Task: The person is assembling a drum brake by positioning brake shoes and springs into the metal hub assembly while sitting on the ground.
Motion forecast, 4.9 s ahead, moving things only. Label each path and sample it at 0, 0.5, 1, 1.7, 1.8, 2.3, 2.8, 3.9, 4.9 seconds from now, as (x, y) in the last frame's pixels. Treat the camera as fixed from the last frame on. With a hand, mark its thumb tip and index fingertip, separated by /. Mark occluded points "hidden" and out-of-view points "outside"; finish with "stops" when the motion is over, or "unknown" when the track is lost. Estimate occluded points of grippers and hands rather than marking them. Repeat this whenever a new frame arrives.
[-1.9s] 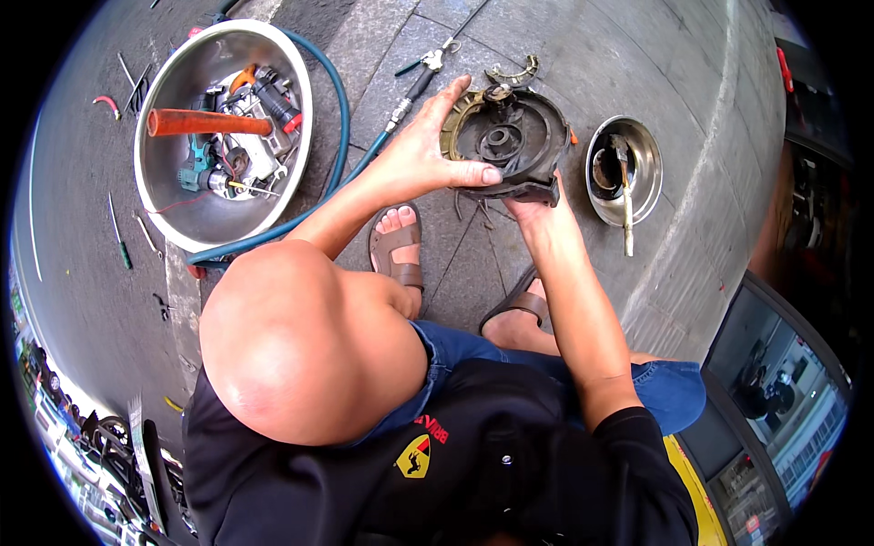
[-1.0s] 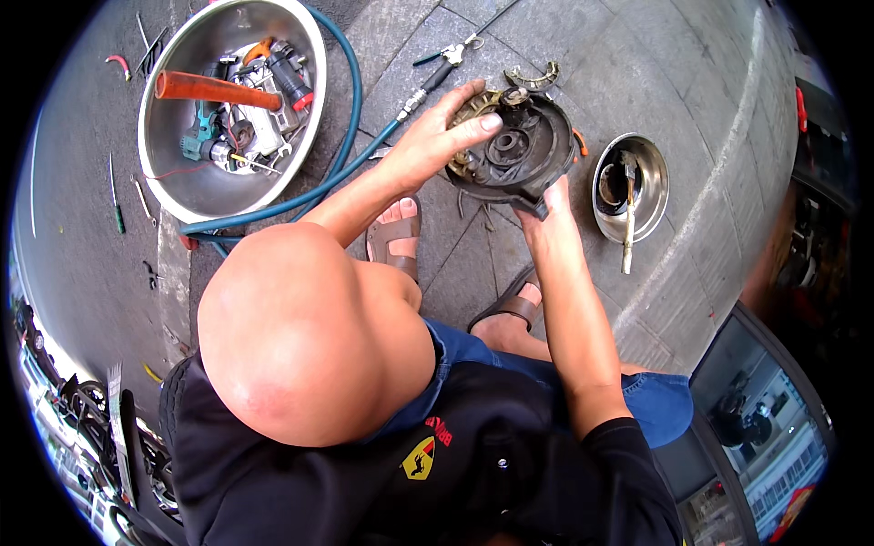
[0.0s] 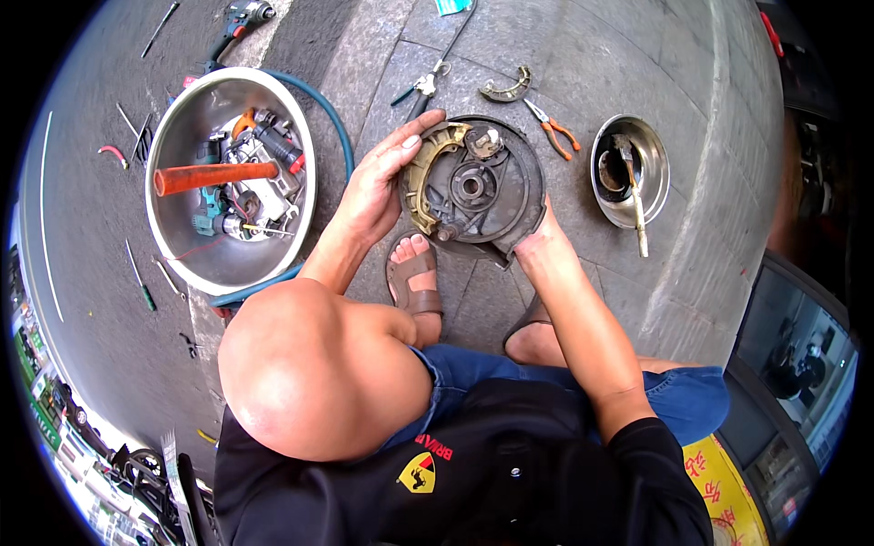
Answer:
black drum brake backing plate: (474, 186) (488, 188) (504, 197) (504, 198) (501, 198) (503, 199) (498, 198) (504, 201) (509, 202)
curved brass-colored brake shoe: (422, 160) (437, 165) (455, 175) (452, 164) (448, 163) (449, 167) (447, 162) (454, 188) (461, 184)
left hand: (415, 136)/(440, 120) (437, 136)/(461, 118) (462, 170)/(485, 136) (469, 178)/(484, 143) (466, 176)/(479, 142) (465, 178)/(479, 145) (456, 175)/(469, 140) (460, 218)/(479, 166) (467, 217)/(483, 168)
right hand: (501, 152)/(475, 139) (508, 152)/(482, 134) (514, 176)/(497, 158) (522, 162)/(492, 157) (518, 160)/(488, 156) (522, 165)/(497, 156) (529, 163)/(502, 148) (542, 158)/(531, 141) (533, 159)/(520, 143)

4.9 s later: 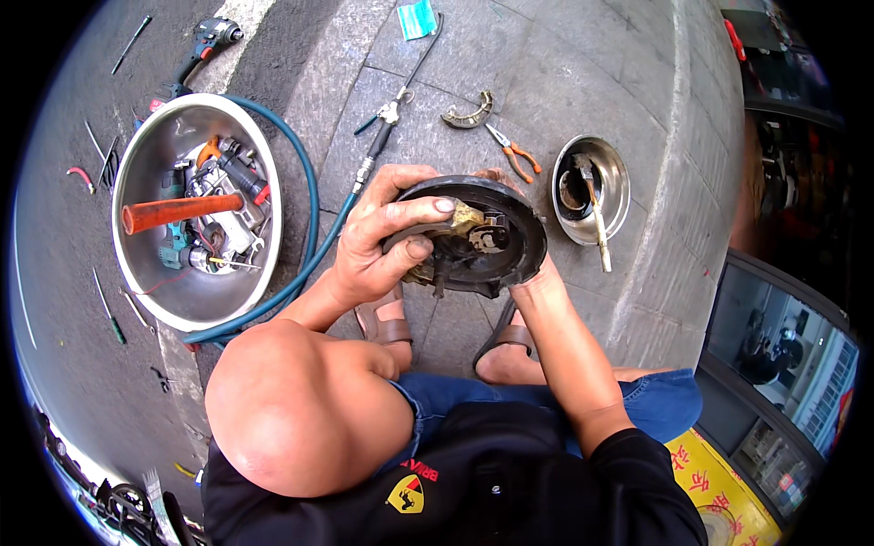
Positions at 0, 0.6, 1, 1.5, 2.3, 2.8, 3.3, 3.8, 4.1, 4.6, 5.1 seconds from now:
black drum brake backing plate: (474, 236) (478, 237) (472, 235) (457, 221) (447, 205) (466, 207) (483, 210) (479, 210) (474, 210) (469, 211) (464, 204)
curved brass-colored brake shoe: (427, 225) (426, 221) (423, 218) (410, 188) (398, 195) (413, 186) (418, 188) (425, 179) (422, 182) (415, 188) (413, 176)
left hand: (435, 257)/(449, 208) (454, 250)/(455, 190) (453, 239)/(454, 188) (434, 188)/(435, 160) (389, 164)/(420, 175) (381, 139)/(433, 154) (412, 216)/(435, 149) (439, 251)/(435, 147) (440, 253)/(431, 148) (431, 250)/(427, 154) (429, 243)/(419, 150)
right hand: (496, 190)/(482, 174) (504, 192)/(481, 177) (498, 192)/(474, 179) (484, 184)/(461, 172) (475, 201)/(458, 188) (491, 198)/(476, 185) (524, 193)/(497, 179) (500, 179)/(477, 168) (500, 176)/(473, 166) (496, 178)/(471, 172) (493, 175)/(466, 172)

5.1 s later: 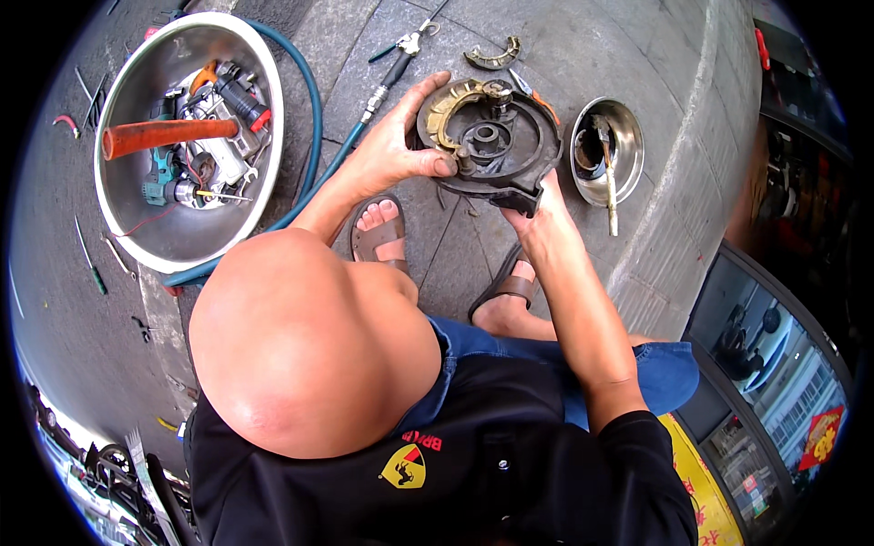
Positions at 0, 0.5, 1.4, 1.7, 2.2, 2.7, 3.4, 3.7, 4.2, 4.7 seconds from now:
black drum brake backing plate: (490, 142) (504, 134) (486, 132) (479, 131) (458, 137) (466, 149) (495, 153) (502, 146) (510, 163) (509, 165)
curved brass-colored brake shoe: (441, 104) (456, 91) (448, 94) (446, 94) (430, 95) (423, 96) (438, 98) (438, 95) (465, 126) (470, 133)
left hand: (456, 175)/(447, 80) (486, 155)/(449, 68) (451, 119)/(448, 87) (436, 121)/(447, 96) (404, 130)/(431, 92) (416, 146)/(428, 95) (457, 157)/(454, 92) (458, 156)/(454, 91) (474, 193)/(497, 107) (469, 195)/(499, 108)
right hand: (522, 117)/(492, 111) (525, 115)/(505, 105) (517, 130)/(501, 120) (521, 132)/(499, 122) (506, 138)/(483, 136) (502, 146)/(485, 135) (517, 163)/(514, 133) (519, 162)/(520, 127) (529, 158)/(527, 126) (513, 161)/(518, 127)

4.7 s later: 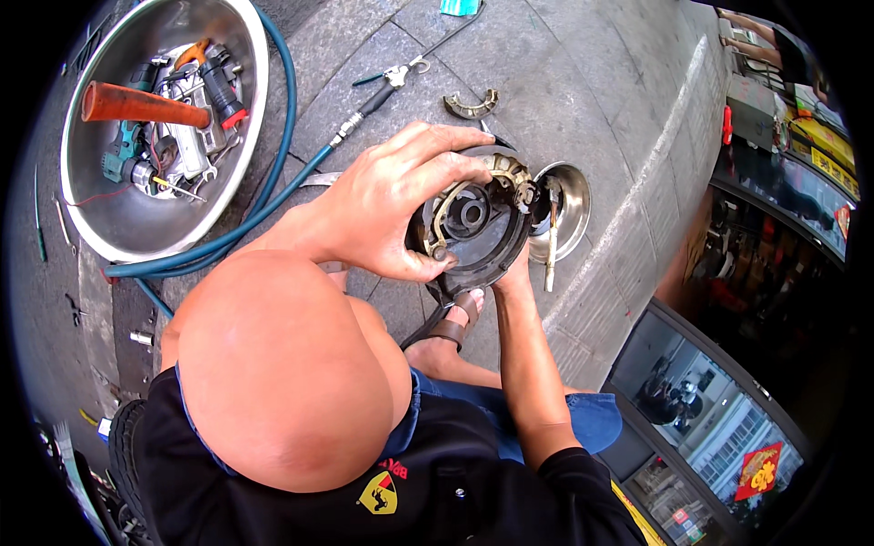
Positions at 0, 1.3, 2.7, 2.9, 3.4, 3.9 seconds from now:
black drum brake backing plate: (471, 220) (514, 172) (696, 235) (669, 216) (686, 227) (683, 218)
curved brass-colored brake shoe: (449, 188) (500, 104) (715, 193) (713, 190) (707, 180) (695, 176)
left hand: (435, 245)/(484, 172) (490, 141)/(482, 99) (734, 286)/(671, 151) unknown
right hand: (472, 213)/(482, 181) (554, 178)/(526, 161) (707, 236)/(691, 204) (692, 231)/(675, 202) (688, 228)/(681, 196) (694, 221)/(675, 189)

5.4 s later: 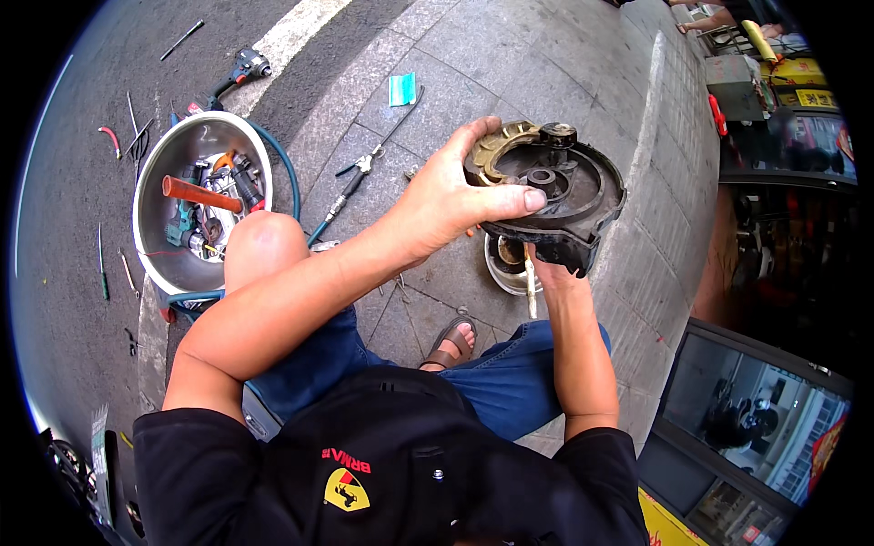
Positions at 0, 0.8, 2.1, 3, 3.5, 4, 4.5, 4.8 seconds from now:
black drum brake backing plate: (548, 191) (542, 200) (553, 216) (558, 229) (557, 240) (549, 218) (545, 198) (549, 206)
curved brass-colored brake shoe: (492, 142) (488, 148) (503, 164) (521, 195) (537, 202) (505, 164) (499, 144) (503, 150)
left hand: (540, 199)/(501, 129) (533, 218)/(500, 130) (536, 260)/(517, 126) (524, 288)/(546, 153) (512, 300)/(553, 184) (518, 268)/(523, 131) (541, 219)/(501, 127) (544, 229)/(501, 133)
right hand: (571, 194)/(546, 173) (565, 199)/(546, 180) (569, 185)/(536, 155) (582, 206)/(545, 172) (591, 225)/(553, 183) (591, 201)/(559, 167) (637, 203)/(570, 165) (640, 199)/(575, 163)

